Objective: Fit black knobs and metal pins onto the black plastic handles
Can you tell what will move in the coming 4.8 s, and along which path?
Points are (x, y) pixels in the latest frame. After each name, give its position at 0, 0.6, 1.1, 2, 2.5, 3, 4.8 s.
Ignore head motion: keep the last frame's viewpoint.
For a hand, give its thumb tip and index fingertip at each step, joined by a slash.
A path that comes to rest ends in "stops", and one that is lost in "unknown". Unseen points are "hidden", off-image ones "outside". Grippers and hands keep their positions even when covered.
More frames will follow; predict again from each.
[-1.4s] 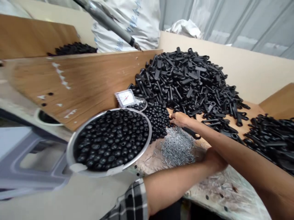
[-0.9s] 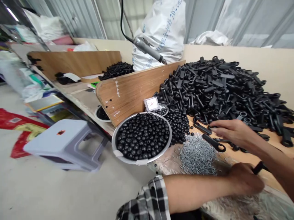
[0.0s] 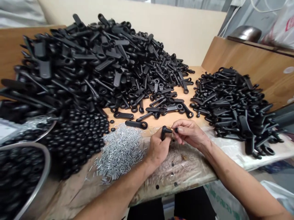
black plastic handle: (164, 133) (165, 131) (167, 132) (175, 140) (177, 142) (180, 145) hidden
left hand: (171, 133)/(173, 136) (164, 133)/(166, 130) (165, 134)/(166, 132) (169, 143)/(170, 139) (180, 154)/(180, 157) (185, 147)/(182, 134) (163, 127)/(168, 127)
right hand: (178, 130)/(174, 129) (174, 127)/(173, 131) (175, 129)/(176, 135) (176, 128)/(176, 134) (173, 143)/(167, 128) (189, 162)/(184, 157) (168, 131)/(171, 132)

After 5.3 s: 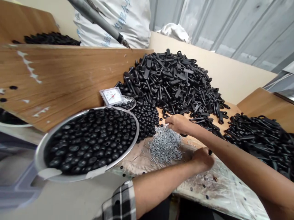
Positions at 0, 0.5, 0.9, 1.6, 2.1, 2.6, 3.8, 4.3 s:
black plastic handle: (210, 152) (209, 154) (202, 140) (197, 141) (196, 141) (196, 141) (213, 182) (209, 158)
small round black knob: hidden hidden (230, 131) (219, 140) (214, 140) (215, 142) hidden (224, 168)
left hand: (215, 160)/(216, 158) (215, 163)/(217, 160) (211, 148)/(209, 150) (209, 146)/(207, 145) (205, 144)/(206, 143) (202, 144)/(201, 142) (212, 178)/(212, 178) (212, 166)/(216, 169)
right hand: (169, 126)/(167, 126) (166, 122)/(164, 122) (234, 134)/(229, 129) (223, 140)/(218, 139) (217, 140)/(213, 140) (217, 140)/(214, 144) (227, 159)/(222, 147) (264, 166)/(249, 159)

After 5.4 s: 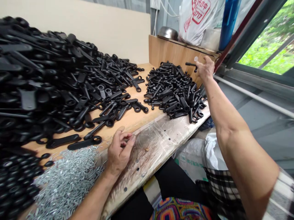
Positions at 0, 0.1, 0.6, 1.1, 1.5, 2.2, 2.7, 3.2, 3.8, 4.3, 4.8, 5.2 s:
black plastic handle: (143, 108) (143, 108) (143, 108) (142, 110) (121, 135) (121, 134) (121, 133) (115, 135) (116, 135) (120, 134) (122, 134) (119, 133)
small round black knob: hidden hidden hidden hidden hidden hidden (64, 137) (122, 128) (120, 129) (119, 130) (122, 131) (127, 129)
left hand: (134, 138)/(126, 129) (132, 138)/(125, 129) (137, 147)/(141, 146) (135, 146)/(138, 146) (121, 135)/(131, 135) unknown

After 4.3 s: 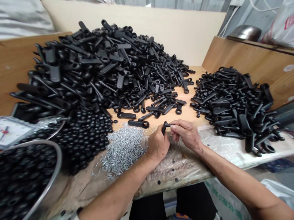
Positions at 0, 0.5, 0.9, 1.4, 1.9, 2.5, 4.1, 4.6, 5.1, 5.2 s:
black plastic handle: (164, 128) (165, 128) (164, 127) (199, 126) outside hidden hidden hidden hidden hidden
black plastic handle: (179, 109) (179, 109) (179, 109) (179, 109) (179, 109) (179, 109) (169, 128) (172, 127) (175, 126) (176, 126)
small round black knob: hidden hidden hidden hidden hidden hidden (112, 123) (112, 123) (113, 119) (119, 116)
left hand: (165, 131)/(166, 129) (165, 133)/(166, 131) (164, 132)/(167, 126) (181, 139)/(171, 122) (174, 135)/(169, 124) (175, 134)/(172, 126) (169, 127)/(173, 131) (178, 142)/(179, 139) (175, 139)/(176, 136) (170, 136)/(173, 133)
right hand: (172, 126)/(171, 129) (174, 126)/(175, 131) (180, 113)/(171, 123) (203, 129)/(201, 124) outside (291, 103)/(291, 102) (171, 146)/(174, 145) (114, 129)/(115, 126) (116, 121)/(118, 121) (119, 117)/(120, 117)

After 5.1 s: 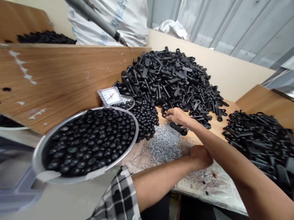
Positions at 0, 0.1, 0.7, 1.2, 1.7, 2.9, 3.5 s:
black plastic handle: (208, 145) (208, 145) (193, 132) (193, 133) (195, 133) (224, 190) (194, 135)
small round black knob: (166, 116) (179, 116) (213, 134) (211, 134) (213, 136) (259, 152) hidden
left hand: (213, 155)/(215, 153) (208, 150)/(211, 149) (201, 136)/(202, 133) (201, 137)/(202, 134) (201, 137)/(200, 134) (220, 186)/(224, 180) (205, 142)/(202, 142)
right hand: (169, 118)/(167, 119) (180, 117)/(178, 117) (216, 134)/(210, 133) (215, 133)/(209, 133) (215, 134)/(211, 139) (288, 181)/(265, 158) (202, 134)/(201, 135)

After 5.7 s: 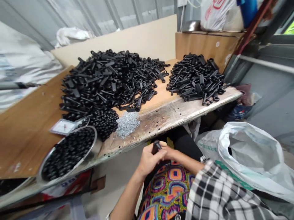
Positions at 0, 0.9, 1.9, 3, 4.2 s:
black plastic handle: (156, 147) (163, 141) (166, 132) (165, 114) hidden
small round black knob: hidden (166, 137) hidden (171, 114) hidden
left hand: (165, 151)/(166, 147) (164, 141)/(166, 139) (162, 136)/(164, 129) (169, 115)/(169, 116) (162, 115)/(160, 114)
right hand: (144, 154)/(141, 155) (168, 136)/(166, 136) (169, 127)/(168, 132) (179, 120)/(177, 116) (226, 92)/(225, 94)

